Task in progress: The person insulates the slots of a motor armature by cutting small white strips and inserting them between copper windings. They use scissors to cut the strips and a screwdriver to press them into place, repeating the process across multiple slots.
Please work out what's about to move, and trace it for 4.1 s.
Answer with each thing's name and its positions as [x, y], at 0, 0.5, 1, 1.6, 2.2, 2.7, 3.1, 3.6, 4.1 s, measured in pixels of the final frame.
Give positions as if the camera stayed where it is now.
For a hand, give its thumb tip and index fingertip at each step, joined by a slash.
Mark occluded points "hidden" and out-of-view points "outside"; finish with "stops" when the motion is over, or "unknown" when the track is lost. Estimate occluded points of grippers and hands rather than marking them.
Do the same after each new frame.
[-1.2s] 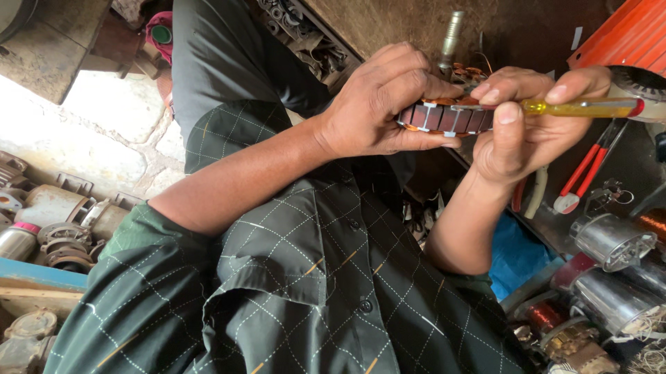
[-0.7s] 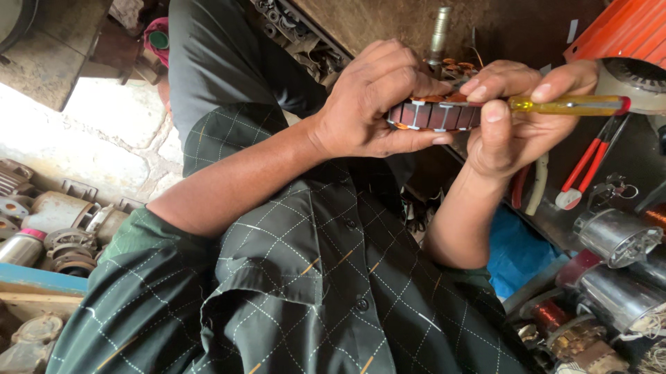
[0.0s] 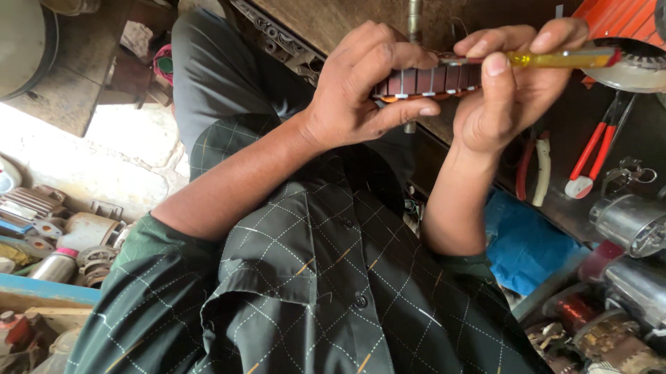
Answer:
copper-wound motor armature on shaft: [425, 80] [452, 89] [467, 111] [456, 111] [443, 101] [429, 94] [408, 79] [389, 73] [402, 72]
yellow screwdriver with red cap: [536, 59] [612, 87] [566, 109] [567, 135] [568, 152] [568, 152] hidden hidden hidden
small white insulation strip: hidden hidden [578, 55] [578, 55] [522, 48] [513, 39] [444, 85] [400, 66] [410, 67]
left hand: [435, 115]/[423, 60] [446, 123]/[437, 49] [425, 153]/[448, 62] [431, 136]/[445, 62] [422, 124]/[445, 57] [408, 123]/[419, 47] [400, 101]/[403, 26] [392, 94]/[386, 15] [396, 97]/[399, 30]
right hand: [494, 55]/[538, 35] [577, 79]/[615, 57] [536, 91]/[537, 82] [546, 135]/[564, 128] [517, 50]/[534, 22] [514, 39]/[526, 17] [455, 81]/[470, 56] [421, 66]/[433, 48] [433, 83]/[443, 63]

